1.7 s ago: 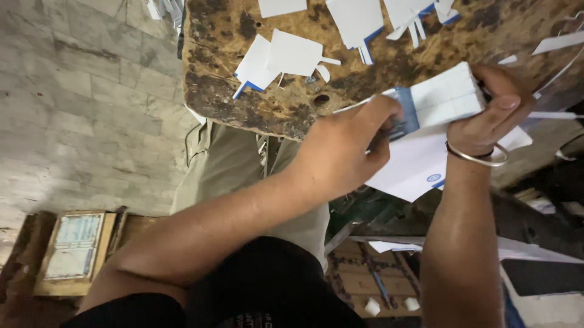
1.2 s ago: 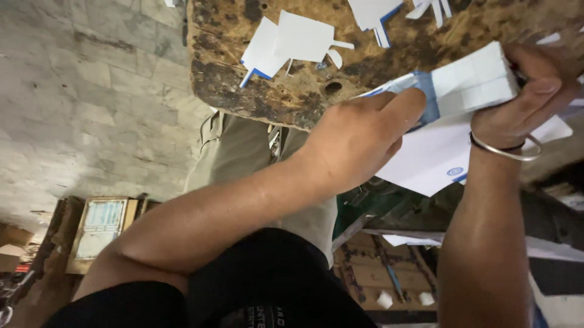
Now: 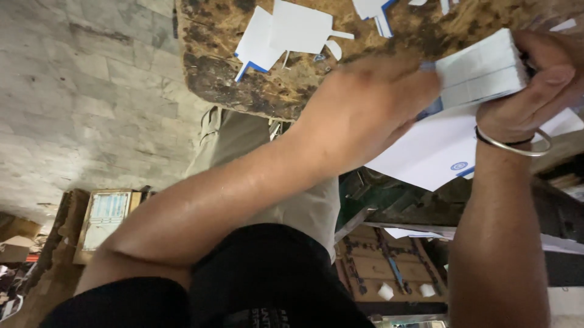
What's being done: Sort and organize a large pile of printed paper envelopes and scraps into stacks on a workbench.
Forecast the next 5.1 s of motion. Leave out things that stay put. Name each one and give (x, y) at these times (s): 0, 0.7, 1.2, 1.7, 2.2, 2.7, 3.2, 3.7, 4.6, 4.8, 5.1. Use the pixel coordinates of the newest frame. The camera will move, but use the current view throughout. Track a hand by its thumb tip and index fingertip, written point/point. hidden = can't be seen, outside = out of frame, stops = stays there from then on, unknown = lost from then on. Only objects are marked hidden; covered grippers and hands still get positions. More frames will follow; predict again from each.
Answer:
stack of blue and white envelope blanks: (445, 117) (421, 110) (375, 134) (394, 122) (394, 127) (398, 117) (394, 116) (390, 116) (402, 114) (402, 107) (396, 105)
thin blue and white paper strip: hidden hidden hidden hidden hidden hidden hidden hidden (319, 82) (319, 88) (298, 61)
left hand: (407, 100)/(417, 88) (326, 133)/(316, 110) (328, 116)/(324, 96) unknown
right hand: (553, 79)/(512, 42) (493, 63)/(494, 24) unknown

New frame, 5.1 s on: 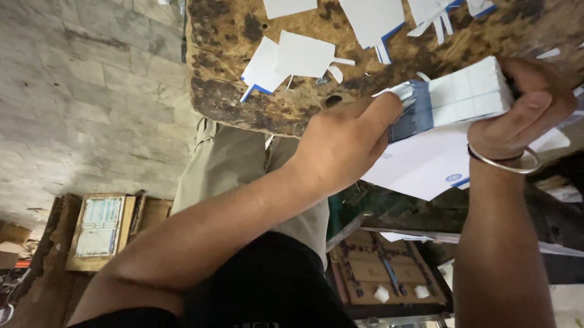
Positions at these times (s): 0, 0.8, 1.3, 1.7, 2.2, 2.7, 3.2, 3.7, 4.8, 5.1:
stack of blue and white envelope blanks: (433, 126) (414, 130) (360, 159) (313, 161) (301, 147) (305, 142) (301, 143) (314, 137) (326, 136) (312, 133)
thin blue and white paper strip: (362, 93) (303, 15) (303, 15) (303, 15) hidden hidden hidden hidden hidden hidden
left hand: (386, 122)/(389, 112) (331, 97)/(312, 67) (332, 183)/(300, 129) (276, 167)/(249, 137) (269, 154)/(256, 137) (276, 136)/(260, 143) (273, 134)/(259, 134) (275, 149)/(263, 131) (280, 154)/(264, 135) (282, 152)/(268, 142)
right hand: (531, 97)/(499, 67) (517, 93)/(482, 69) (395, 113)/(390, 85) (316, 119)/(338, 93) (330, 100)/(347, 79) (324, 97)/(342, 77) (316, 97)/(335, 73) (319, 85)/(339, 72) (337, 84)/(351, 69) (336, 84)/(350, 65)

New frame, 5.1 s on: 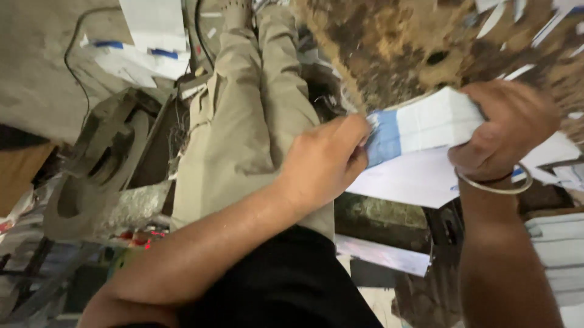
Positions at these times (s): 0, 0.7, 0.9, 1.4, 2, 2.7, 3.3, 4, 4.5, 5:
stack of blue and white envelope blanks: (409, 148) (420, 155) (423, 144) (421, 147) (418, 151) (415, 152) (417, 147) (414, 154) (411, 150) (417, 151)
left hand: (358, 149)/(358, 135) (367, 147)/(365, 113) (390, 125)/(387, 111) (380, 113)/(360, 117) (383, 133)/(380, 121) (371, 139)/(357, 108) (362, 117)/(342, 116) (376, 141)/(375, 123) (360, 147)/(356, 135) (368, 135)/(364, 119)
right hand: (486, 120)/(464, 92) (495, 118)/(478, 93) (508, 118)/(480, 89) (511, 115)/(473, 95) (500, 120)/(475, 99) (506, 127)/(478, 102) (509, 123)/(482, 95) (501, 135)/(480, 105) (506, 133)/(478, 102) (503, 127)/(476, 98)

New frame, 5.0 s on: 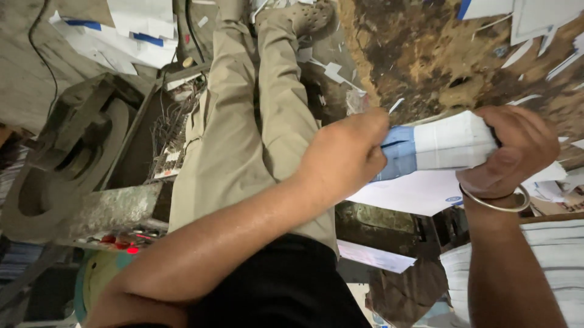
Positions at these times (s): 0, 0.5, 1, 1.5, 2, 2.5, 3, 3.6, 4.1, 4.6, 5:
stack of blue and white envelope blanks: (420, 164) (419, 167) (414, 165) (425, 166) (430, 169) (433, 166) (434, 170) (440, 170) stops
left hand: (377, 146)/(376, 131) (363, 156)/(361, 144) (375, 154)/(379, 136) (379, 137)/(368, 125) (379, 165)/(385, 151) (378, 146)/(374, 135) (384, 136)/(385, 138) (370, 128)/(354, 93) (343, 161)/(350, 132) (359, 159)/(356, 147) (330, 165)/(328, 157)
right hand: (508, 148)/(476, 117) (510, 157)/(478, 125) (505, 147)/(476, 118) (520, 155)/(489, 120) (525, 153)/(497, 123) (529, 156)/(497, 123) (540, 157)/(506, 122) (548, 161)/(515, 123) (544, 156)/(525, 117) (547, 150)/(522, 113) (540, 152)/(518, 114)

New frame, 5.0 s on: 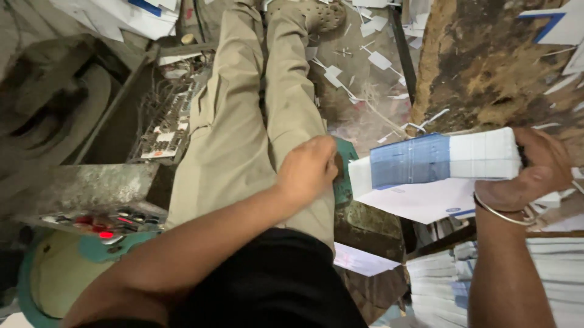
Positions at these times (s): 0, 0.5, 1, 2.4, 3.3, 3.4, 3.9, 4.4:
stack of blue and white envelope blanks: (436, 173) (434, 169) (430, 164) (455, 170) (464, 140) (450, 141) (437, 138) (428, 149)
left hand: (333, 163)/(333, 155) (360, 176)/(358, 172) (341, 159)/(335, 152) (388, 167)/(386, 157) (403, 159)/(410, 109) (403, 163)/(407, 118) (405, 121)/(417, 76) (394, 107)/(397, 88)
right hand: (530, 161)/(507, 129) (505, 151)/(499, 126) (518, 152)/(495, 123) unknown

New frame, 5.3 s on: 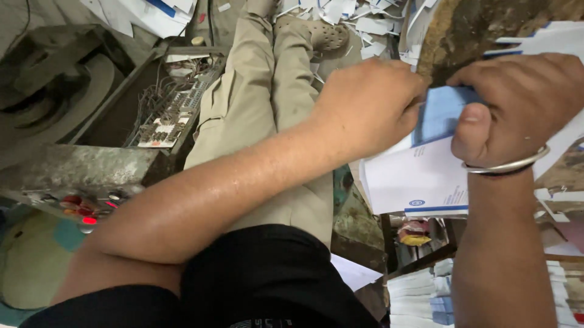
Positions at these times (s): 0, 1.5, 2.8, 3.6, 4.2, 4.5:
stack of blue and white envelope blanks: (443, 150) (461, 139) (449, 148) stops
left hand: (413, 108)/(409, 100) (402, 94)/(407, 79) (409, 120)/(418, 101) (408, 108)/(414, 82) (424, 118)/(425, 99) (404, 99)/(400, 87)
right hand: (473, 108)/(465, 95) (471, 106)/(467, 95) (464, 110)/(464, 106) (458, 111)/(461, 107) (464, 112)/(465, 106) (466, 108)/(467, 104)

